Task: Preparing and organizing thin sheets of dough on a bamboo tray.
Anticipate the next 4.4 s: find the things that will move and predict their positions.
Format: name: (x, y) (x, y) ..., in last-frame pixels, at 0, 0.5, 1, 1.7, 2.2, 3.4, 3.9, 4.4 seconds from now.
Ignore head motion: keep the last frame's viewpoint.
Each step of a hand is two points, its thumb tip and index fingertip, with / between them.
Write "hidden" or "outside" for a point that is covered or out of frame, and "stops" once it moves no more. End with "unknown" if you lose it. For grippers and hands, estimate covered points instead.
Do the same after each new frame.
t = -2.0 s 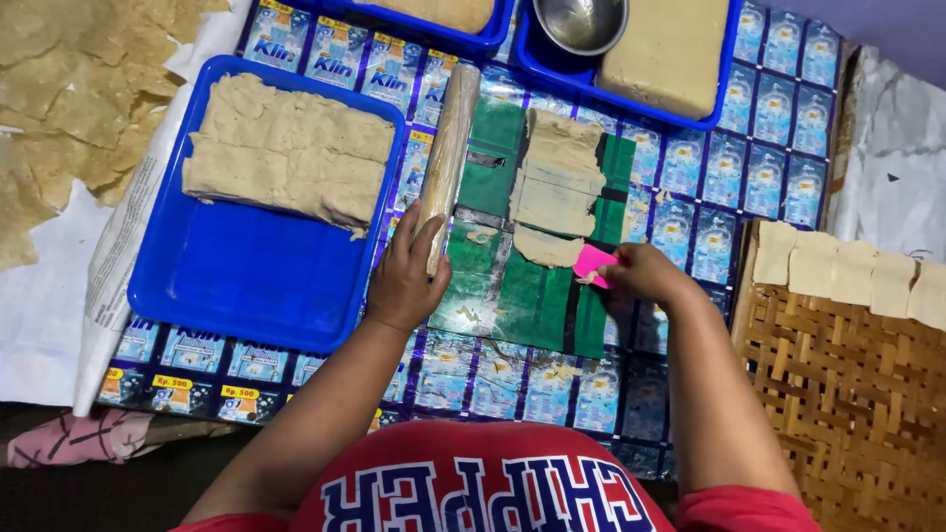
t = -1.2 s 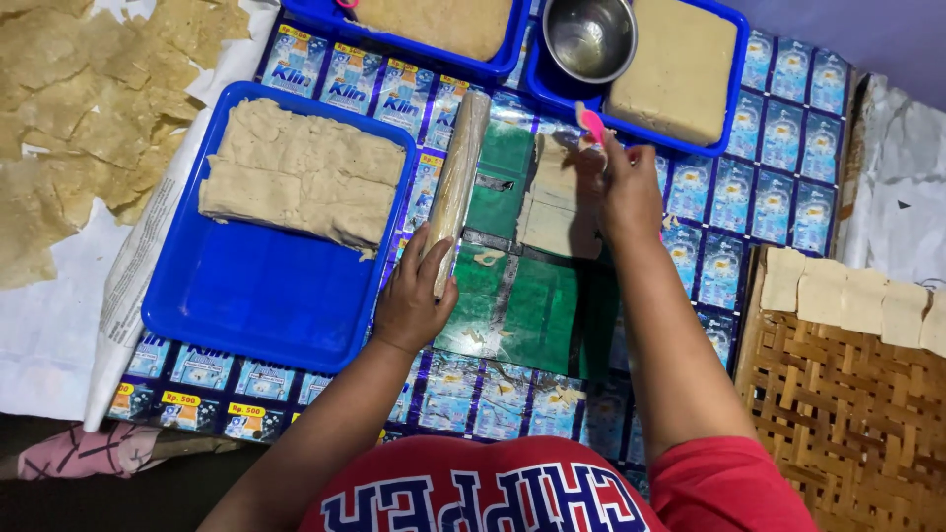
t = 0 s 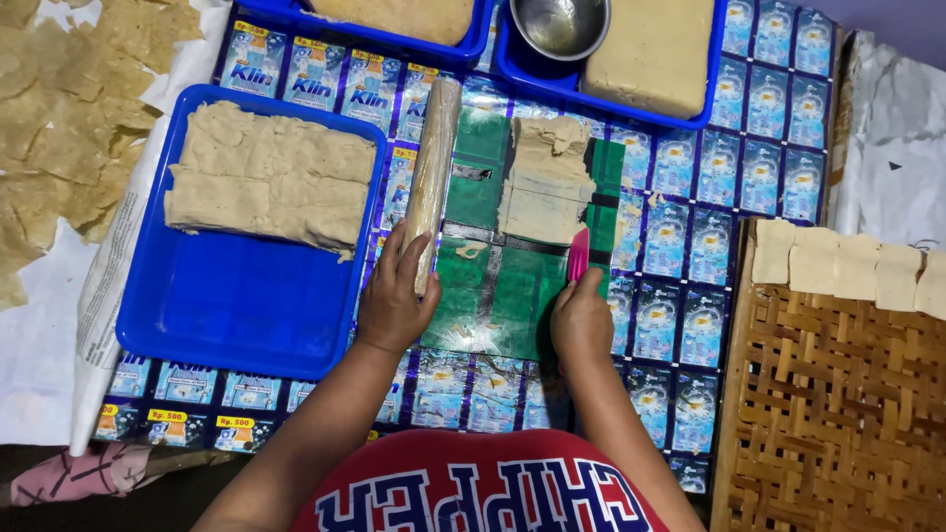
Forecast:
pink spatula: (576, 272) (584, 230) (603, 298) (630, 185) (592, 258) (578, 254) (583, 275) (602, 277)
thin rectangular dough sheet: (541, 217) (541, 217) (541, 217) (541, 217) (541, 217) (560, 229) (532, 226) (591, 249)
left hand: (433, 272)/(430, 235) (433, 273)/(430, 236) (434, 271)/(431, 234) (436, 279)/(429, 237) (471, 277)/(468, 233) (527, 196)/(537, 215) (514, 176)/(533, 210) (594, 231)/(595, 227)
right hand: (572, 288)/(584, 283) (578, 242)/(589, 240) (607, 324)/(598, 286) (624, 201)/(622, 198) (588, 263)/(583, 274) (572, 274)/(571, 276) (572, 313)/(584, 308) (622, 336)/(620, 323)

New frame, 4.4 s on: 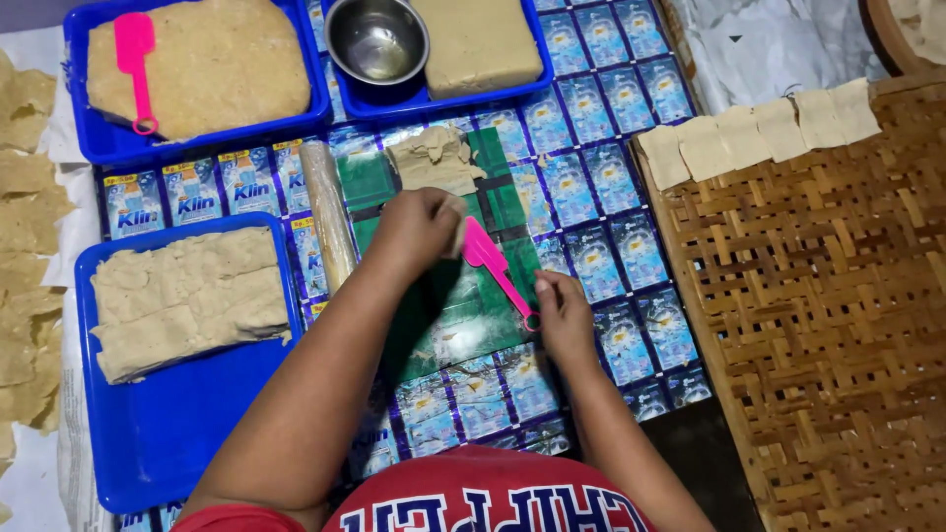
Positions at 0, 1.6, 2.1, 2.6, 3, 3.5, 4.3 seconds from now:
thin rectangular dough sheet: (454, 229) outside (937, 152) (912, 155) (894, 155) (887, 155) (880, 134)
left hand: (453, 214)/(458, 210) outside/(926, 129) unknown
right hand: (538, 287)/(534, 277) outside outside outside outside outside outside

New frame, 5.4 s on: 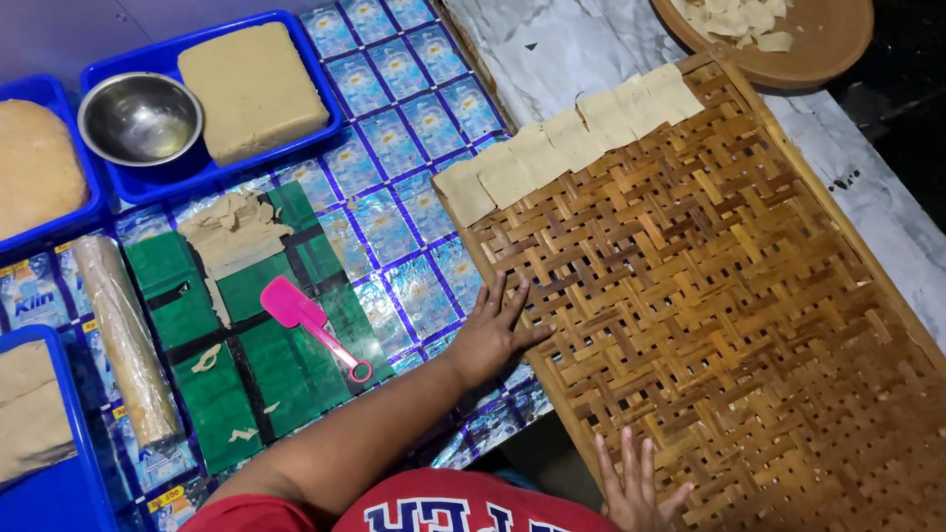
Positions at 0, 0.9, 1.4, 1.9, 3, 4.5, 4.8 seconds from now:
pink spatula: (312, 325) (312, 325) (312, 325) (279, 317) (157, 270) stops
plastic-wrapped rolling pin: (127, 340) (127, 340) (127, 340) (108, 325) (212, 226) (235, 271) (240, 282)
woven bamboo tray: (709, 325) (694, 327) (691, 310) (639, 257) stops
left hand: (525, 345)/(552, 323) (516, 377)/(539, 352) (503, 393)/(519, 349) (220, 371)/(169, 341) (176, 241)/(158, 226) (157, 267)/(148, 244) (167, 283)/(145, 257)
right hand: (610, 494)/(601, 444) (586, 492)/(589, 466) (583, 470)/(583, 434) (333, 354)/(324, 324) (234, 205)/(264, 188) (253, 217)/(228, 177) (267, 241)/(259, 208)

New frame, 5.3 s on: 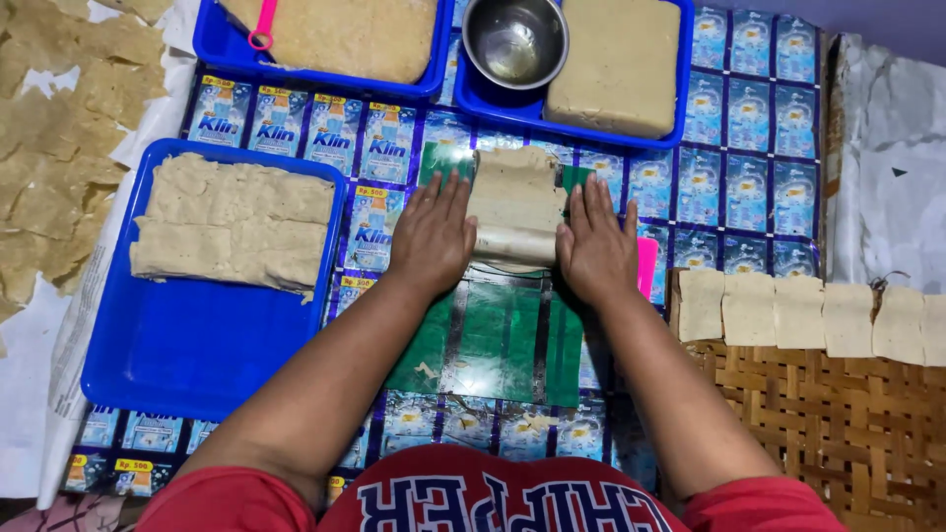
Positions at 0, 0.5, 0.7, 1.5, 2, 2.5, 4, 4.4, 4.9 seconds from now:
pink spatula: (645, 281) (645, 281) (645, 281) (645, 281) (645, 281) (644, 301) (547, 297) (542, 280) (452, 337)
plastic-wrapped rolling pin: (514, 245) (505, 255) (504, 259) (516, 234) (516, 234) (513, 273) (415, 204) (412, 205) (408, 208)
left hand: (472, 221)/(463, 182) (463, 239)/(454, 201) (463, 244)/(454, 204) (474, 184)/(462, 143) (478, 190)/(471, 142) (463, 287)/(453, 245) (423, 283)/(429, 258) stops
right hand: (558, 228)/(575, 189) (551, 243)/(566, 206) (550, 249)/(570, 212) (562, 198)/(583, 155) (561, 204)/(580, 163) (634, 274)/(643, 252) (560, 278)/(571, 282) (560, 266)/(572, 267) (489, 313)/(498, 312)

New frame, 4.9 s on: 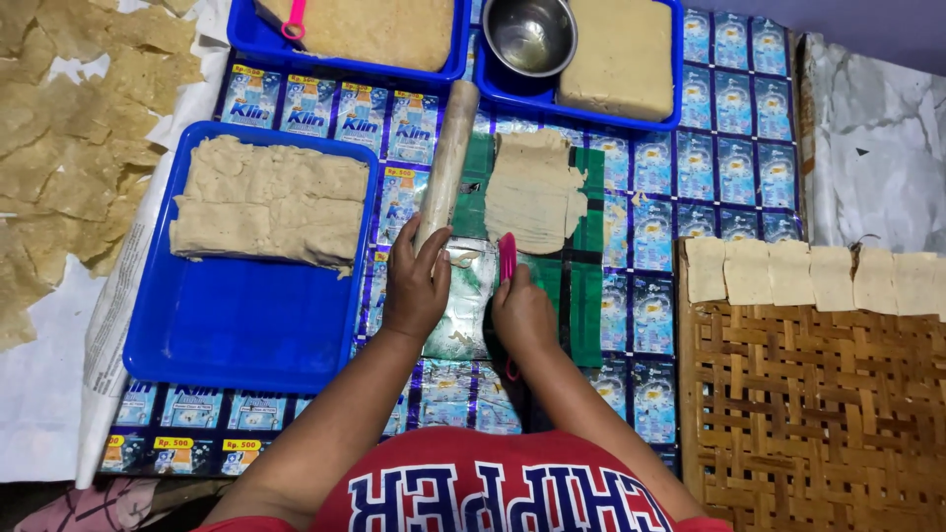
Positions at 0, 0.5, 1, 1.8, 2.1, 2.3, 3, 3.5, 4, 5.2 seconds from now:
pink spatula: (507, 273) (504, 244) (518, 207) (637, 211) (616, 207) (595, 203) (631, 229) (605, 245) (540, 239) (595, 281)
right hand: (505, 285)/(512, 286) (502, 256)/(509, 261) (522, 221)/(530, 223) (633, 212)/(633, 218) (614, 212)/(616, 216) (593, 206)/(598, 211) (625, 236)/(628, 235) (604, 251)/(606, 253) (543, 243)/(545, 243) (605, 282)/(606, 297)

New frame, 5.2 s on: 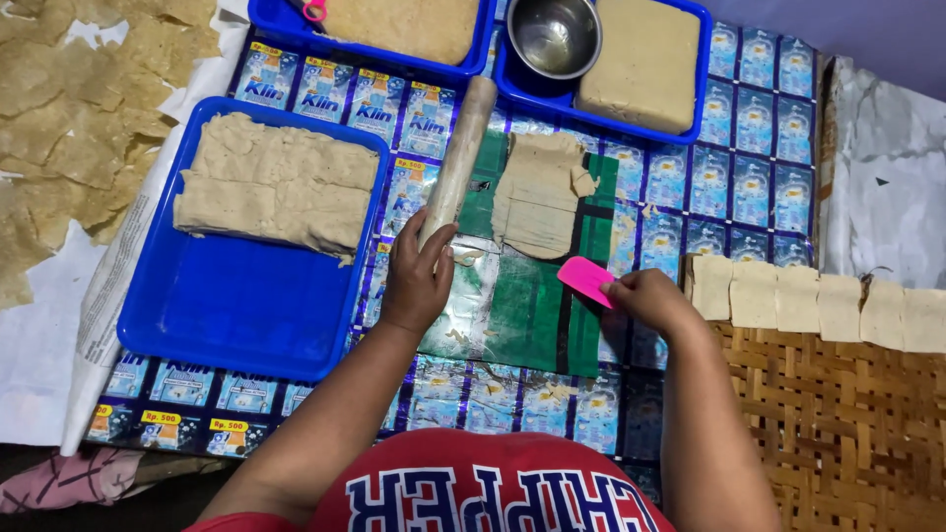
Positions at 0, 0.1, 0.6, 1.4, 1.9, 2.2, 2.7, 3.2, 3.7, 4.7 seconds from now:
pink spatula: (603, 290) (589, 288) (558, 289) (534, 292) (594, 274) (598, 266) (559, 246) (602, 270) (677, 313) (677, 313)
thin rectangular dough sheet: (538, 228) (538, 228) (538, 228) (538, 228) (538, 228) (538, 228) (528, 226) (532, 221) (560, 245) (881, 401)
curved dough trimming: (532, 253) (532, 253) (525, 250) (514, 246) (493, 226) (479, 213) stops
left hand: (448, 249)/(458, 226) (451, 250)/(462, 228) (510, 274)/(537, 237) (522, 251)/(526, 237) (500, 242)/(520, 221) (541, 225)/(560, 214) (533, 205)/(543, 219) (537, 214)/(531, 208) (570, 238)/(577, 231) (851, 389)/(853, 381)
right hand: (613, 291)/(612, 307) (598, 292)/(596, 307) (561, 292)/(562, 296) (529, 304)/(536, 306) (589, 278)/(590, 285) (585, 271)/(579, 284) (553, 277)/(560, 270) (589, 294)/(600, 289) (624, 249)/(585, 239) outside

